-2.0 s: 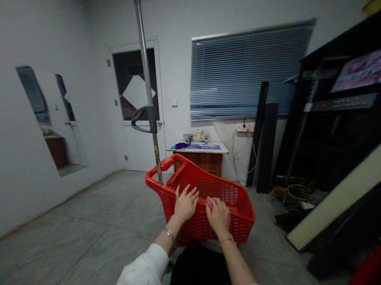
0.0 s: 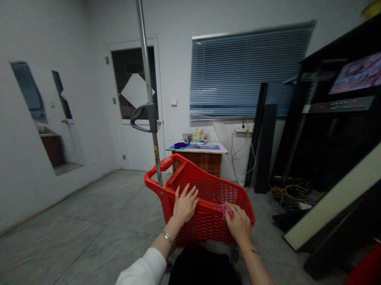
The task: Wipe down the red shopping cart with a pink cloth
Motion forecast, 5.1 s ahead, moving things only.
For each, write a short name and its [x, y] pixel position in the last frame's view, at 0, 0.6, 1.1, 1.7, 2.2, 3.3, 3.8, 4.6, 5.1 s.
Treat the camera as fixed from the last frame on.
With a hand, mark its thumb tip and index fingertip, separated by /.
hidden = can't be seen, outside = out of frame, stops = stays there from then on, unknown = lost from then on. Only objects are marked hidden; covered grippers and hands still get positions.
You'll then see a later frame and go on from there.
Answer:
pink cloth: [227, 211] [230, 211] [229, 209] [229, 208] [206, 202] [234, 208] [207, 202] [208, 201] [229, 205]
left hand: [198, 199]/[200, 190] [189, 202]/[193, 189] [190, 204]/[194, 193] [190, 206]/[194, 193] [192, 209]/[195, 194] stops
right hand: [228, 211]/[226, 203] [229, 211]/[227, 203] [229, 208]/[229, 203] [228, 209]/[227, 202] [205, 203]/[204, 196] [234, 208]/[232, 202] [206, 202]/[205, 195] [207, 201]/[206, 195] [229, 204]/[228, 199]

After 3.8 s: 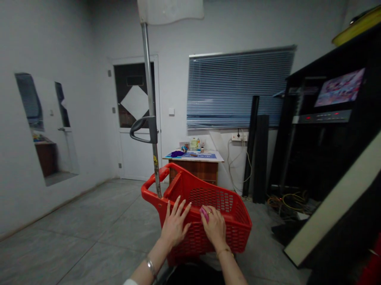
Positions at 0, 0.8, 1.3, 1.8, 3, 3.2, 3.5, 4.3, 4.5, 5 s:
red shopping cart: [197, 212] [196, 210] [196, 211] [196, 212] [198, 211] [200, 212] [204, 213] [209, 216] stops
pink cloth: [205, 213] [206, 212] [226, 216] [217, 214] [208, 210] [206, 211] [220, 216] [218, 212] [219, 212] [200, 208]
left hand: [188, 222]/[192, 204] [190, 221]/[193, 203] [190, 220]/[193, 203] [189, 220]/[192, 203] [190, 222]/[193, 202] [191, 223]/[194, 203] [194, 226]/[198, 204] [173, 216]/[169, 200] [176, 214]/[171, 198] [174, 215]/[174, 196]
right hand: [203, 213]/[202, 206] [204, 212]/[203, 206] [226, 214]/[226, 210] [217, 214]/[216, 208] [208, 210]/[207, 205] [204, 210]/[204, 204] [219, 215]/[218, 208] [218, 213]/[217, 205] [219, 211]/[218, 205] [202, 209]/[200, 200]

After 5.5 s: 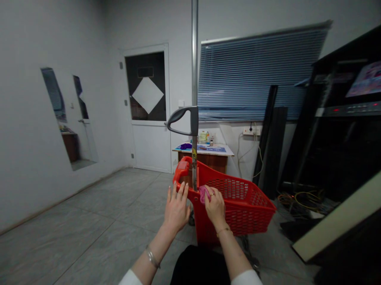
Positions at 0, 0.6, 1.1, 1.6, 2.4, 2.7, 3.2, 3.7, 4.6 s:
pink cloth: [205, 193] [206, 193] [199, 191] [198, 177] [195, 159] [196, 168] [196, 177] [196, 157] [196, 176]
left hand: [188, 204]/[189, 184] [188, 205]/[189, 185] [188, 205]/[189, 185] [187, 205]/[189, 185] [187, 204]/[189, 184] [187, 204]/[189, 184] [184, 204]/[189, 184] [182, 204]/[188, 185] [180, 203]/[188, 185]
right hand: [207, 194]/[205, 186] [210, 194]/[208, 187] [196, 194]/[199, 181] [198, 175]/[200, 168] [191, 162]/[200, 149] [191, 172]/[200, 158] [193, 182]/[200, 168] [192, 161]/[199, 146] [196, 180]/[199, 166]

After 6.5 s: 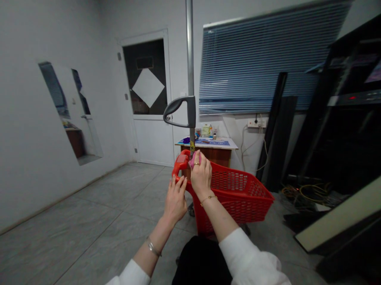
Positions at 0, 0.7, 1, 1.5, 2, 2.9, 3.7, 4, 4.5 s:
red shopping cart: [221, 194] [220, 192] [221, 193] [221, 195] [221, 196] [216, 190] [212, 186] [212, 184] [206, 183]
pink cloth: [195, 160] [194, 153] [198, 183] [201, 190] [195, 190] [198, 200] [195, 195] [199, 192] [209, 189]
left hand: [181, 196]/[188, 177] [180, 195]/[187, 177] [180, 196]/[187, 178] [182, 196]/[189, 178] [182, 197]/[189, 179] [182, 196]/[188, 179] [184, 195]/[189, 180] [179, 180]/[180, 170] [192, 190]/[191, 177]
right hand: [195, 165]/[198, 151] [194, 159]/[197, 145] [199, 188]/[197, 176] [201, 194]/[205, 182] [194, 199]/[196, 188] [201, 208]/[197, 196] [197, 201]/[196, 190] [198, 200]/[203, 188] [208, 192]/[212, 181]

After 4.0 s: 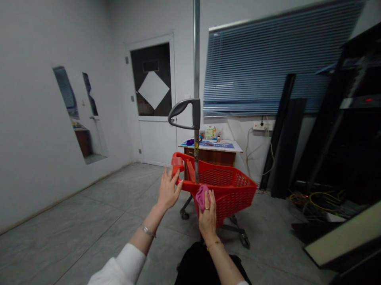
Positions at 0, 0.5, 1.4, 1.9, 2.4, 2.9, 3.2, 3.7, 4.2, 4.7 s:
red shopping cart: [215, 188] [209, 187] [205, 192] [208, 190] [212, 189] [213, 188] stops
pink cloth: [202, 196] [212, 193] [236, 186] [226, 176] [241, 178] [241, 172] [230, 173] [248, 175] [232, 172] [220, 171]
left hand: [182, 183]/[183, 172] [195, 195]/[194, 181] [194, 176]/[195, 170] [202, 174]/[202, 169] [209, 174]/[208, 170] [211, 174]/[210, 171] [211, 174]/[210, 170] [211, 173]/[211, 170] [207, 172]/[206, 167] [206, 174]/[208, 171]
right hand: [201, 204]/[206, 192] [212, 197]/[216, 185] [236, 183]/[232, 183] [225, 175]/[228, 179] [238, 176]/[238, 174] [238, 172]/[238, 173] [229, 173]/[229, 170] [243, 173]/[244, 175] [230, 174]/[230, 169] [215, 171]/[216, 171]

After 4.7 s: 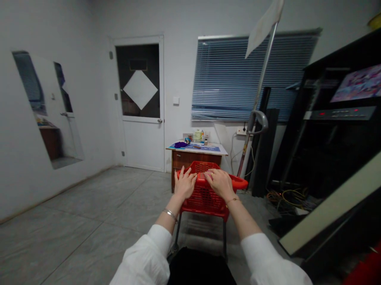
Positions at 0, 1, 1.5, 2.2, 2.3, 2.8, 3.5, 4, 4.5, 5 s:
pink cloth: [209, 174] [209, 175] [213, 173] [212, 175] [207, 176] [218, 173] [210, 176] [215, 175] [217, 177] [212, 178]
right hand: [204, 174]/[205, 173] [210, 174]/[208, 169] [211, 173]/[214, 169] [210, 173]/[210, 169] [206, 175]/[207, 170] [217, 174]/[219, 170] [211, 176]/[210, 171] [214, 176]/[214, 171] [217, 177]/[217, 173] [213, 179]/[213, 173]

